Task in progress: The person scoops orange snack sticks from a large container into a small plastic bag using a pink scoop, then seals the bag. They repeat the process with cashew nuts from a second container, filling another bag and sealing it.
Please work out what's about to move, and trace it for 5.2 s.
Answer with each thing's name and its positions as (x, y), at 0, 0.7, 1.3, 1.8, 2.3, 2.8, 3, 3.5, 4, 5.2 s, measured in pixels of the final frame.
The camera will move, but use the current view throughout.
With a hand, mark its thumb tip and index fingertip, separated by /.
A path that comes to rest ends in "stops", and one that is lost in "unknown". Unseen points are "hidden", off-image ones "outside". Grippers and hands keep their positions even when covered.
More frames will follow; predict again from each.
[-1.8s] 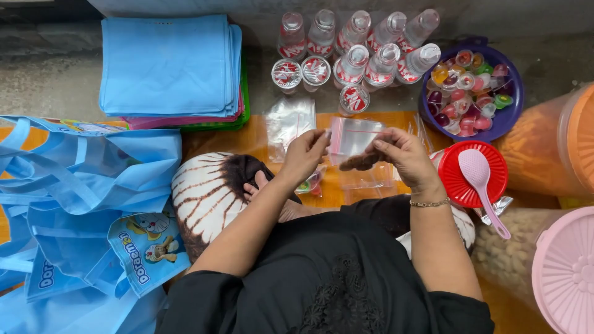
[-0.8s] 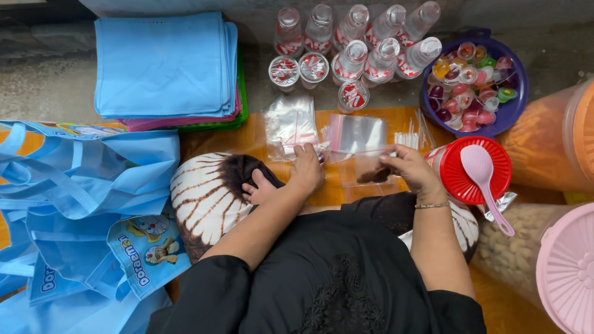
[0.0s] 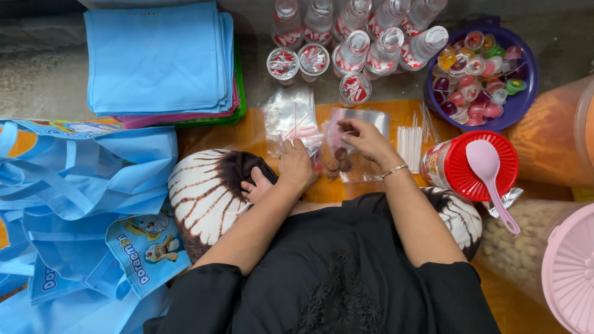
clear zip bag for orange snack sticks: hidden hidden (359, 131) (356, 131) (366, 126) (391, 116) (371, 92) (383, 126) (412, 168) (408, 160)
left hand: (317, 172)/(298, 147) (292, 142)/(285, 136) (304, 142)/(297, 129) (305, 146)/(299, 133) (332, 131)/(329, 122) (388, 122)/(394, 120) (370, 100)/(377, 94) (369, 117)/(320, 108) (421, 160)/(414, 162) (401, 193)/(418, 141)
right hand: (342, 137)/(339, 121) (375, 149)/(371, 144) (367, 135)/(378, 123) (377, 134)/(377, 130) (394, 120)/(399, 116) (398, 113)/(410, 83) (451, 107)/(444, 96) (405, 137)/(407, 144) (393, 172)/(413, 177) (397, 164)/(402, 157)

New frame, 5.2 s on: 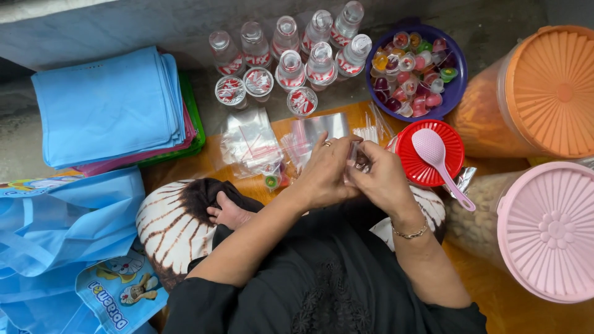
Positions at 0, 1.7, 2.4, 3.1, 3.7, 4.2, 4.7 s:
pink plastic scoop: (436, 159) outside outside outside outside (518, 92) (514, 93)
clear zip bag for orange snack sticks: (356, 160) (391, 147) (418, 158) (472, 150) (479, 154) (475, 160) (470, 150)
left hand: (358, 192)/(361, 140) (397, 167)/(393, 136) (417, 179)/(412, 152) (471, 170)/(476, 131) (470, 153)/(503, 116) (476, 152)/(500, 121) (451, 152)/(485, 118)
right hand: (347, 165)/(351, 158) outside outside outside outside (502, 94)/(522, 106) (506, 102)/(513, 108)

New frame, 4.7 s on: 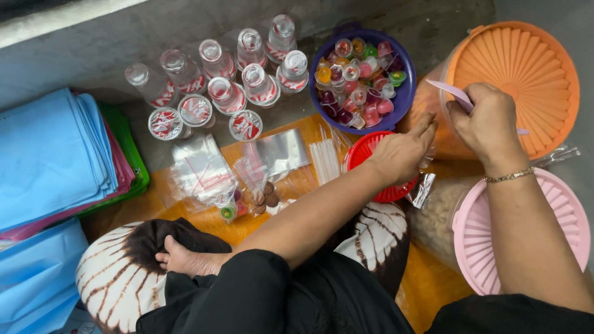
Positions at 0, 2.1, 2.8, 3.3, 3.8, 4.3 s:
pink plastic scoop: (459, 96) (541, 237) (562, 175) (489, 89) (468, 93) (459, 103)
orange ribbed lid: (513, 90) (567, 173) (493, 222) stops
clear zip bag for orange snack sticks: (425, 156) (394, 132) (385, 141) (390, 138) (387, 136) (387, 141)
left hand: (408, 159)/(437, 121) (421, 160)/(395, 100) (392, 161)/(385, 105) (398, 155)/(398, 104) (393, 154)/(393, 111) (394, 156)/(395, 118)
right hand: (455, 104)/(462, 109) (507, 232)/(529, 245) (561, 200)/(573, 181) (494, 89)/(501, 94) (483, 93)/(474, 93) (469, 98)/(467, 101)

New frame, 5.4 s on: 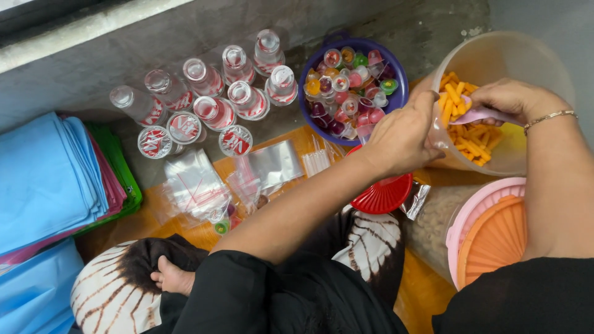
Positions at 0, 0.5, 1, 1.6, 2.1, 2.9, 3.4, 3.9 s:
pink plastic scoop: (471, 113) (535, 98) (553, 96) (538, 97) (545, 83) (541, 75) (581, 71) (566, 66)
clear zip bag for orange snack sticks: (432, 128) (475, 116) (506, 118) (505, 112) (505, 103) (492, 104) (495, 99) (502, 104)
left hand: (441, 153)/(432, 104) (490, 141)/(471, 100) (523, 132)/(511, 104) (524, 121)/(505, 81) (549, 99)/(526, 82) (511, 88)/(496, 74) (501, 85)/(500, 64) (512, 93)/(510, 81)
right hand: (468, 109)/(477, 113) (536, 92)/(527, 97) (558, 86)/(551, 86) (535, 91)/(538, 86) (549, 94)/(548, 89) (563, 90)/(568, 85) (536, 88)/(549, 95) (519, 89)/(526, 93)

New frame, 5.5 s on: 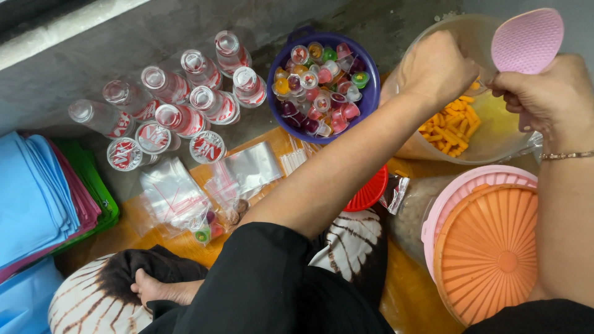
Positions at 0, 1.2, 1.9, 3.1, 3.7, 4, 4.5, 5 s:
pink plastic scoop: (527, 48) (568, 46) (547, 51) (510, 76) (495, 91) (489, 94) (448, 112) (444, 113)
clear zip bag for orange snack sticks: (477, 85) (491, 81) (467, 73) (443, 54) (429, 51) (426, 49) (425, 58) (426, 66)
left hand: (474, 66)/(461, 69) (457, 36)/(458, 41) (478, 113)/(462, 33) (420, 110)/(419, 88) (415, 99)/(416, 83) (404, 99)/(420, 62) (402, 104)/(418, 72) (403, 107)/(416, 81)
right hand: (490, 80)/(508, 86) (533, 73)/(530, 72) (503, 82)/(513, 52) (527, 87)/(522, 81) (472, 97)/(463, 85) (458, 104)/(462, 90) (445, 114)/(449, 114) (421, 104)/(435, 123)

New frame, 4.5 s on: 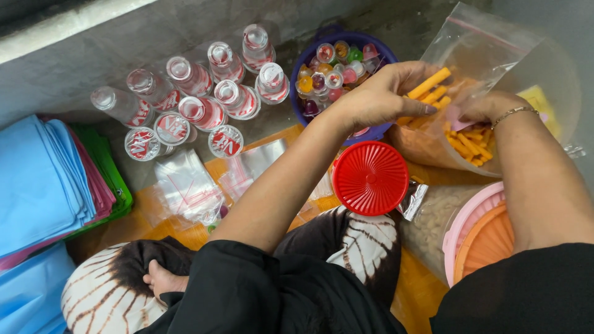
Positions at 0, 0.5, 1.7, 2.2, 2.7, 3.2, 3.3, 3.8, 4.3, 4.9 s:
pink plastic scoop: (469, 121) (468, 122) (448, 122) (446, 119) (463, 110) (537, 72) (558, 61) (560, 58) (558, 50) (547, 57)
clear zip bag for orange snack sticks: (464, 67) (463, 75) (464, 81) (461, 82) (457, 82) (469, 100) (474, 98) (487, 119) (485, 123) (492, 125)
left hand: (435, 112)/(454, 81) (435, 116)/(450, 89) (435, 116)/(446, 99) (435, 116)/(442, 102) (444, 100)/(439, 104) (451, 109)/(439, 100) (461, 115)/(454, 100) (489, 123)/(485, 118) (508, 128)/(499, 115) (515, 109)/(510, 114)
right hand: (466, 122)/(469, 123) (444, 112)/(456, 132) (426, 136)/(435, 131) (424, 135)/(436, 130) (441, 117)/(463, 124) (519, 64)/(532, 83) (548, 49)/(550, 72) (554, 46)/(556, 68) (554, 34)/(556, 61) (540, 52)/(544, 75)

